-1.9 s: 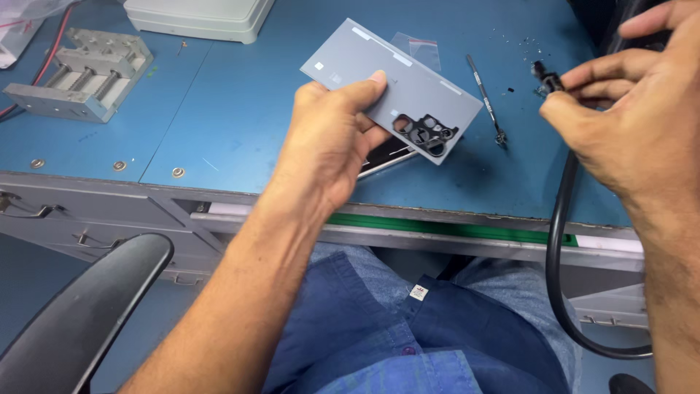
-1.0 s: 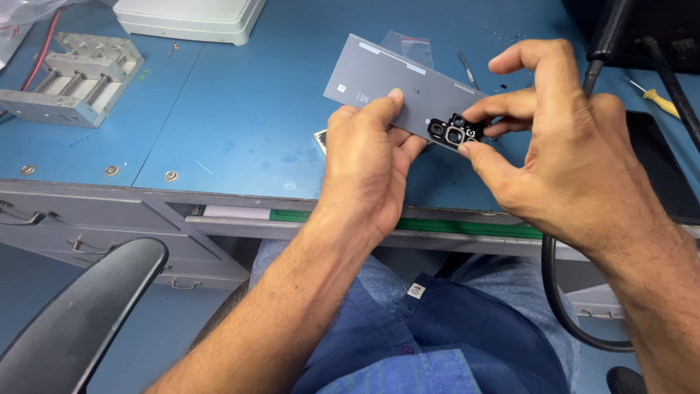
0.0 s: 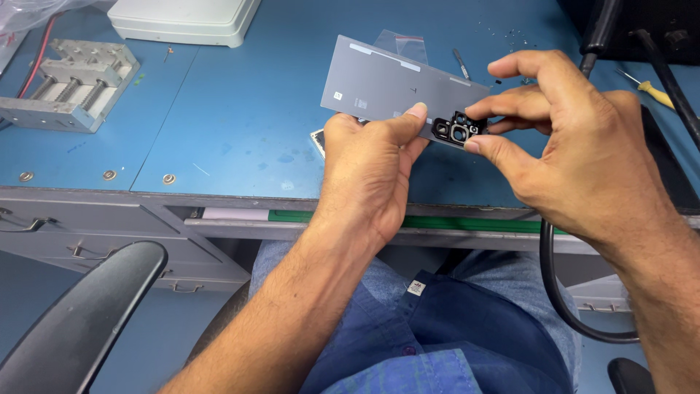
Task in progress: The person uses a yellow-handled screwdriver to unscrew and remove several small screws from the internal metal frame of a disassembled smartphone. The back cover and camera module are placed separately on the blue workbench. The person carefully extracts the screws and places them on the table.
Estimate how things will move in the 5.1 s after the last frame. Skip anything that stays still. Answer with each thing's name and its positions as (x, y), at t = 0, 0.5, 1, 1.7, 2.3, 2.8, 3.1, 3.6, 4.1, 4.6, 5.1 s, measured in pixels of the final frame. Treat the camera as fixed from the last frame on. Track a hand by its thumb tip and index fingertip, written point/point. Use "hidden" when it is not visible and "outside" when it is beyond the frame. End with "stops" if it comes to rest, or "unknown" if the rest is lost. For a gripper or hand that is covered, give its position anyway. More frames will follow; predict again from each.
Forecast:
grey phone back cover: (406, 94) (410, 96) (402, 95) (407, 102) (408, 100) (230, 70) (160, 94) stops
black camera lens module: (459, 129) (466, 123) (463, 127) (463, 129) (466, 131) (263, 80) (208, 95) stops
opened smartphone with exposed internals: (378, 138) (378, 138) (378, 138) (378, 138) (378, 138) (378, 138) (378, 138) (378, 138) (384, 134) (364, 135) (400, 160)
yellow screwdriver with green cap: (657, 94) (657, 94) (657, 94) (657, 94) (657, 94) (657, 94) (657, 94) (597, 120) (547, 141) (506, 159) (538, 73)
left hand: (420, 107)/(417, 93) (426, 118)/(401, 83) (423, 121)/(388, 84) (428, 127)/(399, 95) (433, 127)/(403, 93) (206, 83)/(212, 76) (152, 95)/(138, 87) (169, 84)/(172, 109) (399, 171)/(379, 57) (363, 168)/(335, 33) (394, 188)/(408, 48)
right hand: (477, 142)/(496, 75) (507, 116)/(505, 102) (466, 148)/(475, 84) (460, 147)/(474, 98) (501, 105)/(499, 88) (508, 88)/(510, 82) (602, 69)/(610, 61) (641, 51)/(643, 55) (654, 37)/(642, 54) (478, 118)/(480, 149) (572, 19)/(546, 50)

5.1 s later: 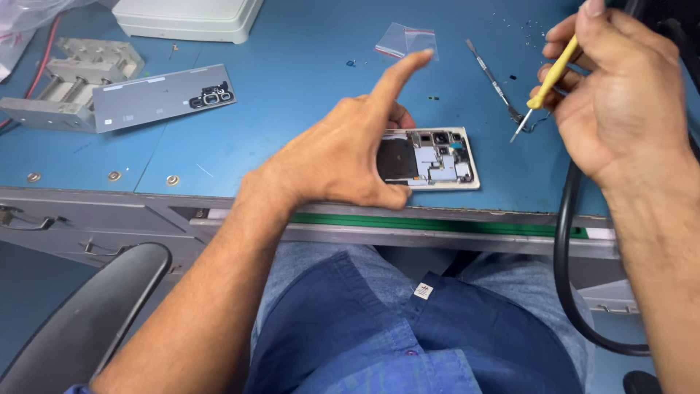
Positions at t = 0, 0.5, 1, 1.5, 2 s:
yellow screwdriver with green cap: (556, 70) (532, 78) (529, 78) (507, 77) (509, 74)
left hand: (401, 188)/(417, 43) (413, 169)/(395, 58) (380, 182)/(356, 76) (380, 200)/(360, 76) (382, 197)/(358, 70)
right hand: (594, 9)/(565, 43) (534, 56)/(555, 25) (528, 56)/(544, 27) (466, 81)/(495, 31) (515, 78)/(513, 12)

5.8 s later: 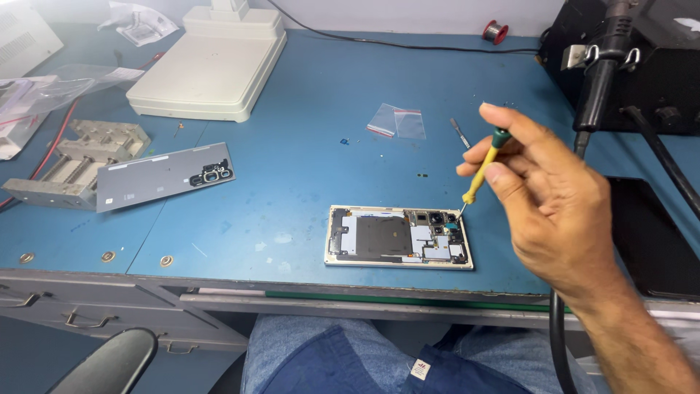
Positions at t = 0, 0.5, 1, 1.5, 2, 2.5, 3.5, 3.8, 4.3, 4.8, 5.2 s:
yellow screwdriver with green cap: (483, 170) (482, 168) (483, 168) (486, 166) (498, 171) (488, 181) (481, 176) (480, 176) (484, 172) (487, 170) (508, 177)
right hand: (482, 172)/(483, 119) (479, 173)/(480, 120) (477, 168)/(481, 108) (474, 171)/(494, 102) (499, 175)/(517, 106) (464, 186)/(484, 134) (472, 178)/(475, 130) (475, 178)/(477, 130) (479, 170)/(477, 124) (480, 176)/(486, 117) (511, 181)/(523, 111)

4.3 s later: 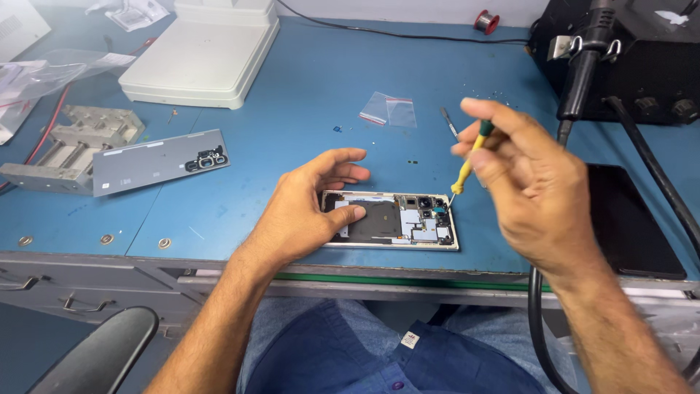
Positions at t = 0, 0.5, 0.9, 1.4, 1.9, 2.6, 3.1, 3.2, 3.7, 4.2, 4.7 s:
yellow screwdriver with green cap: (471, 159) (475, 157) (494, 164) (514, 135) (503, 152) (514, 138) (512, 171) (511, 171) (487, 177) (473, 183) (482, 181)
left hand: (364, 212)/(365, 154) (363, 211)/(365, 154) (364, 212)/(365, 153) (448, 193)/(440, 170) (418, 173)/(421, 166) (423, 165)/(430, 159) (346, 181)/(340, 142) (349, 189)/(343, 145) (357, 204)/(358, 151) stops
right hand: (467, 156)/(466, 112) (468, 163)/(475, 105) (497, 168)/(509, 100) (512, 136)/(557, 77) (502, 156)/(530, 104) (515, 134)/(552, 93) (514, 171)/(535, 118) (512, 172)/(532, 119) (474, 186)/(490, 137) (461, 187)/(460, 148) (482, 175)/(481, 133)

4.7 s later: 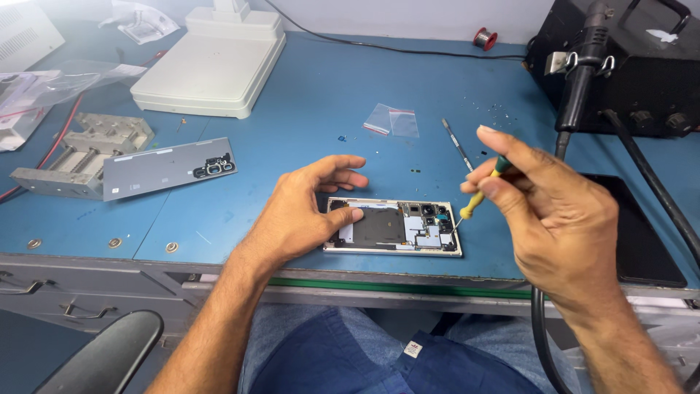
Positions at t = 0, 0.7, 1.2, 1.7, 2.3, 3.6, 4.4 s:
yellow screwdriver with green cap: (483, 189) (483, 185) (481, 185) (485, 182) (502, 171) (472, 183) (474, 181)
right hand: (483, 184)/(482, 143) (474, 189)/(481, 135) (474, 185)/(485, 132) (479, 182)/(487, 131) (502, 177)/(526, 110) (466, 191)/(469, 142) (471, 178)/(470, 132)

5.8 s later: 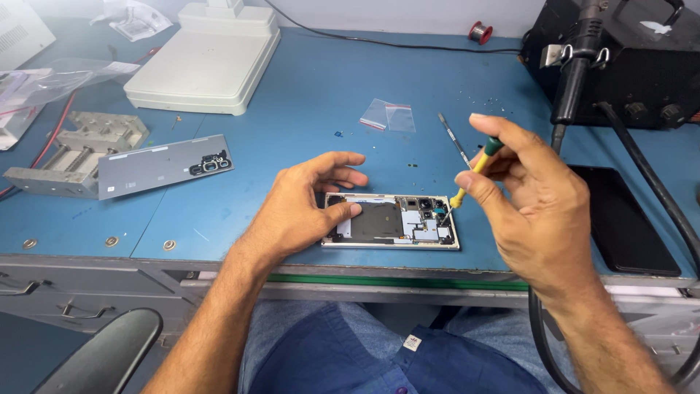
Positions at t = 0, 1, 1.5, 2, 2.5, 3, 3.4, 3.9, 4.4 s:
yellow screwdriver with green cap: (474, 174) (483, 150) (483, 163) (469, 170) (468, 172) (458, 173) (444, 169) (447, 177) (444, 169)
left hand: (358, 211)/(364, 159) (401, 208)/(397, 185) (401, 179)/(404, 170) (399, 171)/(410, 161) (413, 216)/(434, 156) (411, 227)/(427, 154) (394, 256)/(392, 148) (393, 255)/(375, 145) (393, 254)/(376, 145)
right hand: (463, 177)/(475, 118) (481, 159)/(517, 96) (481, 168)/(505, 109) (468, 178)/(483, 118) (468, 178)/(481, 119) (450, 182)/(459, 125) (439, 175)/(436, 128) (431, 170)/(431, 130) (437, 174)/(437, 126)

